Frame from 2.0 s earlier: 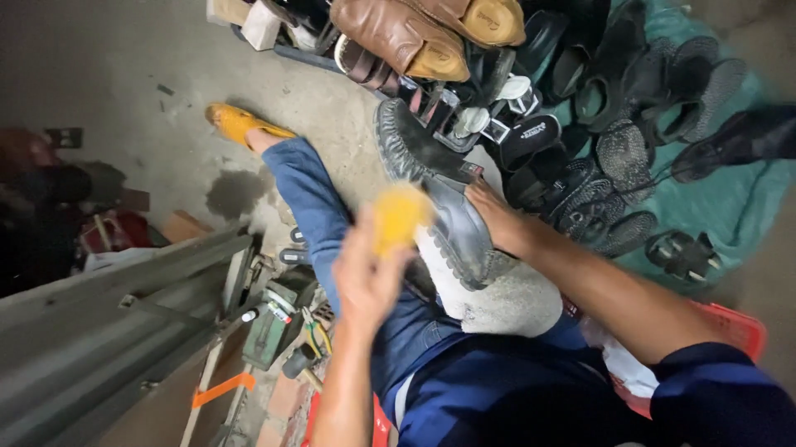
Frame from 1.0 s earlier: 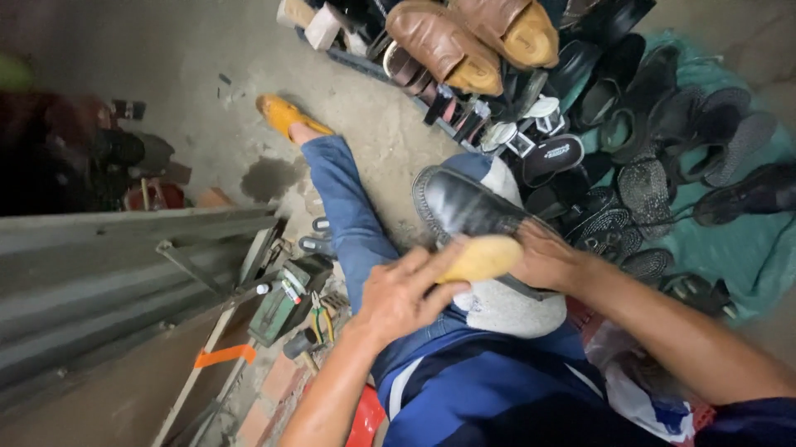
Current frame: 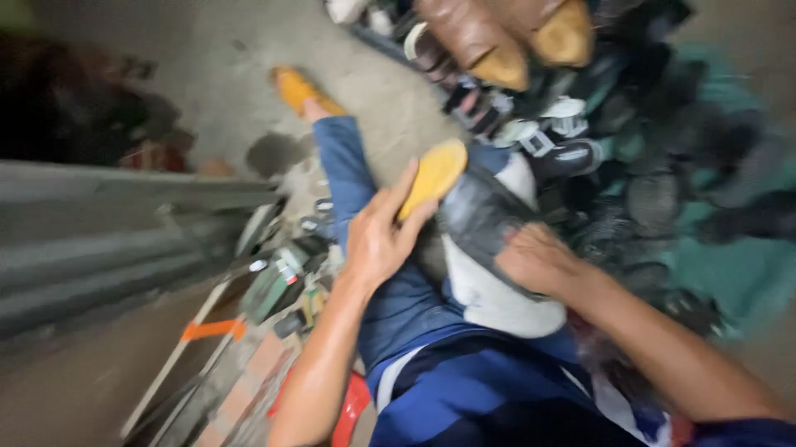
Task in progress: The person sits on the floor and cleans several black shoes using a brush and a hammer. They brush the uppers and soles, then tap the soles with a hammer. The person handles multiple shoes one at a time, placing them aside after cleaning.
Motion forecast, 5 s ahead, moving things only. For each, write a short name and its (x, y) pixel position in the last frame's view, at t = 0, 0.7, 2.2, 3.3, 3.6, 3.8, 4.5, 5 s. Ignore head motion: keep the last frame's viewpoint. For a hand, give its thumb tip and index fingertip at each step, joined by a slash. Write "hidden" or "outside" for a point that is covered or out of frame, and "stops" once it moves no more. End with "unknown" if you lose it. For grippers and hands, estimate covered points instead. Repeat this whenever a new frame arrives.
yellow shoe brush: (433, 178) (428, 185) (480, 247) (402, 214) (429, 218) (433, 220) (433, 197) (396, 218)
black leather loafer: (488, 226) (507, 219) (531, 155) (490, 227) (502, 229) (501, 224) (495, 220) (556, 242)
left hand: (431, 208)/(416, 165) (432, 217)/(416, 171) (479, 274)/(471, 240) (407, 238)/(383, 205) (436, 244)/(412, 205) (438, 249)/(417, 209) (438, 223)/(414, 188) (399, 242)/(381, 203)
right hand: (475, 264)/(471, 239) (526, 233)/(513, 215) (528, 169)/(564, 138) (489, 237)/(499, 238) (485, 237)/(501, 261) (534, 263)/(498, 236) (518, 204)/(503, 209) (508, 265)/(528, 273)

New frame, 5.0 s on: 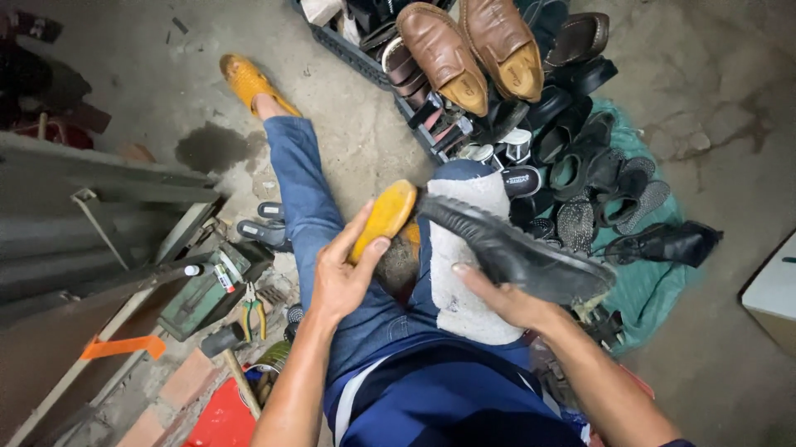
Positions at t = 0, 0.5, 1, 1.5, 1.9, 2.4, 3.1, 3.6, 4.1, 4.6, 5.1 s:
yellow shoe brush: (384, 219) (435, 241) (419, 250) (467, 279) (480, 281) (443, 234) (432, 210) (425, 207) (444, 218) (441, 228) (461, 250)
black leather loafer: (516, 255) (515, 252) (514, 239) (468, 245) (473, 248) (488, 255) (498, 229) (504, 197) (505, 180) (491, 201) (492, 204)
left hand: (385, 243)/(371, 202) (429, 272)/(418, 230) (418, 280)/(410, 235) (455, 305)/(453, 270) (460, 299)/(464, 270) (434, 264)/(429, 224) (432, 231)/(419, 192) (425, 228)/(409, 189) (441, 250)/(431, 198) (440, 252)/(432, 205) (453, 280)/(444, 234)
right hand: (474, 274)/(488, 283) (433, 268)/(441, 249) (443, 296)/(440, 261) (503, 212)/(468, 183) (520, 204)/(471, 203) (537, 197)/(484, 198) (475, 239)/(492, 238) (465, 225)/(470, 228) (460, 264)/(453, 246) (467, 270)/(460, 253) (497, 221)/(485, 235)

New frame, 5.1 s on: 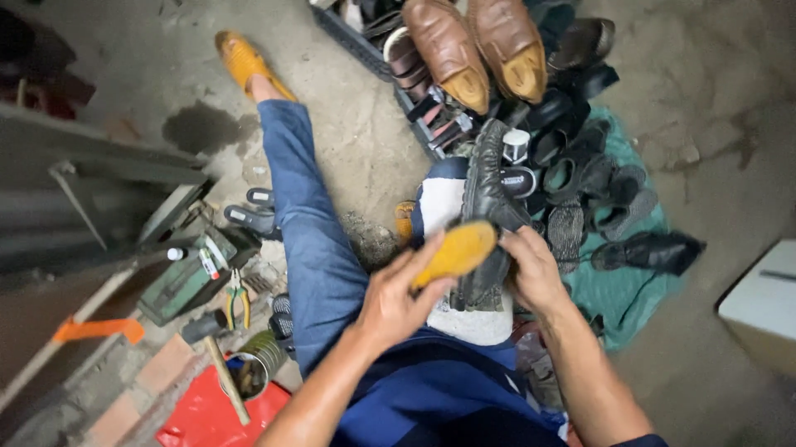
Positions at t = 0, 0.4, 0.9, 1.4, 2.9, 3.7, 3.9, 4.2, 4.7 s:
yellow shoe brush: (455, 253) (449, 235) (440, 238) (459, 234) (453, 222) (449, 234) (432, 206) (386, 169) (396, 224)
black leather loafer: (489, 209) (477, 216) (490, 212) (470, 208) (475, 221) (472, 212) (474, 220) (468, 215) (487, 274)
left hand: (445, 283)/(439, 236) (441, 266)/(429, 216) (436, 264)/(430, 221) (451, 260)/(446, 224) (444, 249)/(446, 207) (437, 261)/(437, 222) (426, 238)/(418, 199) (392, 192)/(369, 151) (397, 248)/(382, 200)
right hand: (492, 226)/(479, 238) (479, 263)/(474, 266) (523, 204)/(512, 219) (517, 204)/(486, 232) (532, 197)/(460, 188) (535, 192)/(466, 191) (528, 191)/(455, 194) (504, 199)/(465, 197) (445, 260)/(443, 230)

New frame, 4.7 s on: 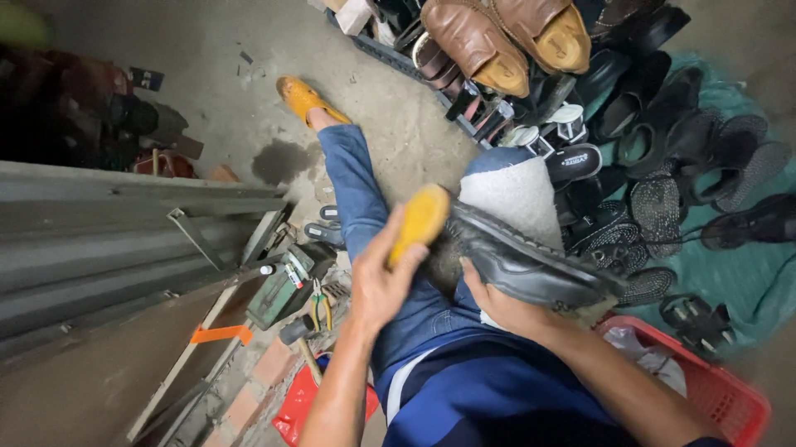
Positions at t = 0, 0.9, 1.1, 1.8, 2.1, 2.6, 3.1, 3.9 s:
yellow shoe brush: (419, 225) (428, 200) (458, 230) (499, 229) (516, 244) (488, 209) (392, 225) (450, 206)
black leather loafer: (525, 264) (512, 218) (513, 197) (508, 191) (512, 192) (513, 196) (527, 218) (512, 213)
left hand: (423, 248)/(402, 205) (418, 231)/(414, 205) (452, 255)/(447, 230) (499, 259)/(485, 209) (510, 274)/(500, 227) (493, 237)/(474, 202) (394, 246)/(369, 215) (453, 230)/(430, 195)
right hand: (481, 254)/(472, 224) (490, 222)/(487, 248) (543, 187)/(514, 178) (566, 165)/(503, 163) (584, 162)/(505, 168) (580, 165)/(507, 157) (496, 220)/(487, 234) (551, 178)/(473, 186)

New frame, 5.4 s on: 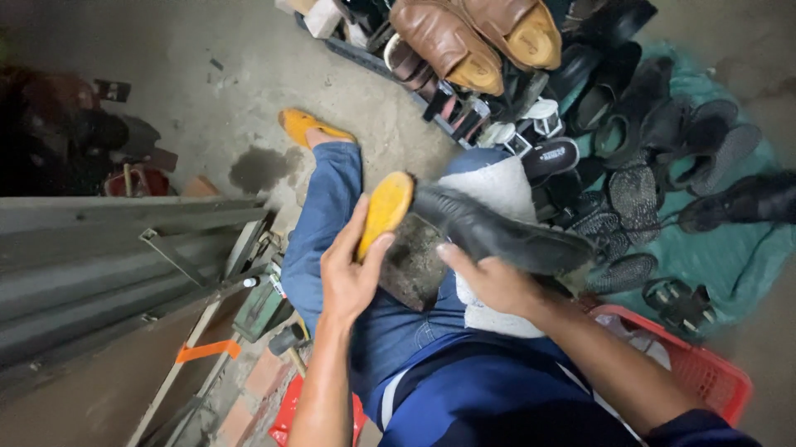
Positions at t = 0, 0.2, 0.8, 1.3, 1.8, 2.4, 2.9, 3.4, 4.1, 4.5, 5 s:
yellow shoe brush: (384, 214) (462, 274) (439, 256) (444, 260) (482, 254) (478, 250) (441, 210) (447, 195) (417, 190) (413, 227) (446, 248)
black leather loafer: (500, 233) (505, 247) (509, 248) (489, 245) (503, 261) (508, 260) (551, 226) (542, 212) (502, 192) (517, 174) (512, 189)
left hand: (389, 235)/(362, 198) (447, 299)/(431, 252) (439, 286)/(421, 243) (445, 289)/(425, 246) (475, 285)/(465, 249) (472, 283)/(461, 238) (448, 236)/(427, 193) (480, 246)/(460, 200) (417, 209)/(405, 176) (419, 249)/(400, 204) (443, 280)/(436, 235)
right hand: (451, 247)/(469, 292) (437, 261)/(463, 256) (444, 262)/(447, 229) (501, 197)/(487, 176) (547, 186)/(483, 187) (527, 182)/(472, 180) (511, 238)/(487, 202) (491, 216)/(502, 196) (455, 231)/(480, 236) (456, 260)/(473, 228) (506, 223)/(506, 188)

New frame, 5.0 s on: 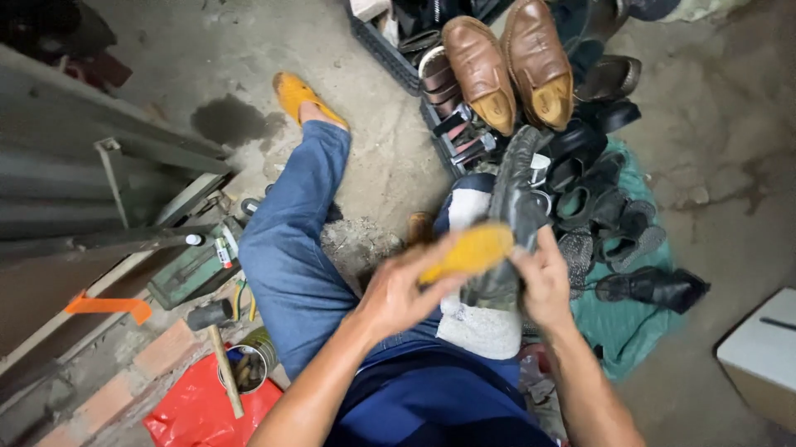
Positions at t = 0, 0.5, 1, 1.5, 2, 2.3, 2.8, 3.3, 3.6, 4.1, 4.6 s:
yellow shoe brush: (468, 253) (477, 253) (453, 238) (261, 239) (243, 240) (252, 240) (261, 236) (287, 233) (292, 234) (281, 238) (269, 236)
black leather loafer: (512, 217) (504, 227) (499, 232) (572, 270) (642, 230) (608, 221) (603, 227) stops
black studded sandal: hidden hidden (558, 294) (558, 294) (558, 294) (558, 294) (541, 293) (537, 289) (567, 307) stops
left hand: (456, 284)/(461, 239) (462, 282)/(464, 235) (443, 261)/(440, 218) (268, 255)/(242, 242) (262, 252)/(237, 245) (270, 253)/(247, 248) (278, 249)/(262, 245) (307, 244)/(281, 240) (312, 244)/(284, 240) (302, 249)/(274, 247) (290, 245)/(262, 243)
right hand: (514, 245)/(517, 214) (515, 251)/(501, 237) (499, 274)/(511, 286) (581, 264)/(583, 286) (623, 233)/(632, 249) (586, 247)/(603, 233) (540, 291)/(542, 287) (541, 296)/(543, 294) (583, 320)/(584, 324) (522, 273)/(523, 276) (509, 285)/(515, 283)

